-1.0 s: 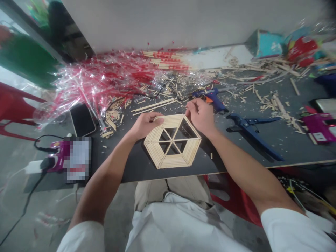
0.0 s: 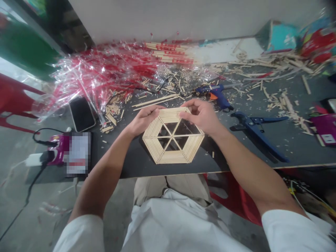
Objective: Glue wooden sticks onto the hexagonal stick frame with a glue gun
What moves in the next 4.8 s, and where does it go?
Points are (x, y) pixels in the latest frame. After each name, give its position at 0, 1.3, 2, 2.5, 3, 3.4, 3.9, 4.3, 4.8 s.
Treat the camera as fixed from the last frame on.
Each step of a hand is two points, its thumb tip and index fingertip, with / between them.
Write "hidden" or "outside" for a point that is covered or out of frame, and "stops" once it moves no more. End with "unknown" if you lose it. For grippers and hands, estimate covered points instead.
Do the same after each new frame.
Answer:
short wooden stick: hidden (192, 106) hidden hidden hidden (180, 103) (180, 104) (179, 106) (182, 105)
left hand: (164, 110)/(167, 111) (146, 102)/(150, 100) (148, 109)/(149, 112) (157, 108)/(158, 109) (166, 114)/(169, 111) (148, 103)/(152, 100) (149, 104)/(154, 100) (152, 106)/(157, 102) (180, 137)/(182, 128)
right hand: (176, 114)/(180, 109) (194, 101)/(195, 100) (188, 107)/(187, 108) (184, 108)/(184, 108) (179, 114)/(181, 115) (186, 106)/(187, 108) (185, 106)/(187, 108) (185, 108)/(187, 110) (186, 105)/(188, 107)

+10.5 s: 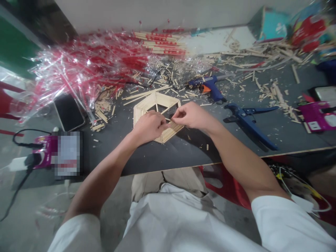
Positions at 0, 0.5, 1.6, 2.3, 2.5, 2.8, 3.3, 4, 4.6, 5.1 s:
short wooden stick: (168, 120) (168, 120) (168, 114) (169, 115) (169, 116) (169, 116) (169, 114) (170, 112) (168, 109) (167, 110)
blue cutting pliers: (245, 118) (245, 118) (245, 118) (245, 118) (245, 118) (245, 118) (245, 118) (246, 120) (182, 118) (176, 119)
left hand: (167, 124)/(162, 128) (167, 124)/(163, 129) (158, 119)/(164, 121) (158, 119)/(163, 120) (159, 118)/(163, 119) (160, 117)/(160, 123) (158, 118)/(163, 119) (160, 118)/(166, 117) (162, 113)/(164, 113) (162, 114)/(162, 116)
right hand: (174, 121)/(173, 123) (174, 122)/(174, 124) (168, 118)/(169, 117) (168, 120)/(171, 125) (170, 119)/(175, 126) (170, 119)/(175, 126) (184, 102)/(182, 108) (248, 125)/(253, 113) (179, 128)/(180, 128) (173, 128)/(173, 128)

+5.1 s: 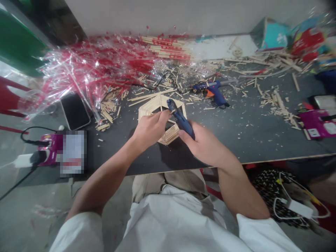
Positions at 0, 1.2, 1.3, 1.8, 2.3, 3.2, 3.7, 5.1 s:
short wooden stick: (172, 112) (170, 113) (171, 113) (170, 114) (170, 113) (171, 122) (171, 123) hidden
blue cutting pliers: (182, 121) (181, 122) (181, 123) (181, 123) (179, 121) (244, 110) (240, 116) (243, 116)
left hand: (167, 116)/(167, 118) (165, 116)/(166, 118) (165, 116)/(167, 117) (167, 116)/(166, 118) (166, 115)/(165, 119) (167, 123)/(170, 123) (163, 120)/(171, 123) (161, 119)/(164, 119)
right hand: (179, 130)/(178, 130) (175, 134)/(175, 132) (175, 134)/(175, 132) (175, 134)/(177, 136) (174, 132)/(179, 134) (237, 117)/(247, 118) (231, 117)/(253, 115) (174, 124)/(173, 127)

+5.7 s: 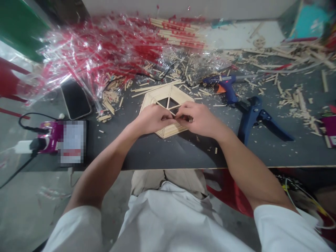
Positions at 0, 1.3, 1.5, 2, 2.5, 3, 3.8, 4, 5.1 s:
short wooden stick: (174, 117) (174, 116) (174, 116) (175, 116) (177, 107) (177, 105) (176, 111) stops
blue cutting pliers: (257, 116) (257, 116) (257, 116) (257, 116) (253, 121) (267, 118) (189, 122) (186, 123) (184, 117)
left hand: (173, 121)/(170, 124) (172, 121)/(165, 126) (173, 121)/(164, 126) (173, 116)/(168, 121) (174, 110)/(177, 111) (172, 107)/(172, 110) (169, 113)/(171, 119) (168, 115)/(168, 120) (170, 115)/(171, 115)
right hand: (178, 119)/(175, 122) (180, 117)/(178, 120) (179, 116)/(178, 120) (194, 111)/(190, 110) (243, 131)/(266, 120) (253, 129)/(255, 137) (186, 138)/(181, 135) (182, 140)/(180, 127) (190, 131)/(184, 140)

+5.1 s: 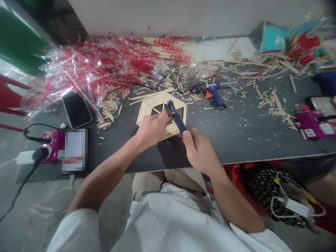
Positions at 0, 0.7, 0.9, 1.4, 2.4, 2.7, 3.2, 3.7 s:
blue cutting pliers: (178, 120) (226, 108) (243, 115) (249, 118) (248, 120) stops
left hand: (166, 119)/(167, 120) (170, 117)/(171, 118) (169, 118)/(171, 118) (167, 122)/(167, 130) (167, 124)/(166, 127) stops
right hand: (184, 131)/(181, 141) (224, 121)/(222, 129) (237, 123)/(242, 128) (238, 120)/(246, 119) (172, 122)/(169, 125) stops

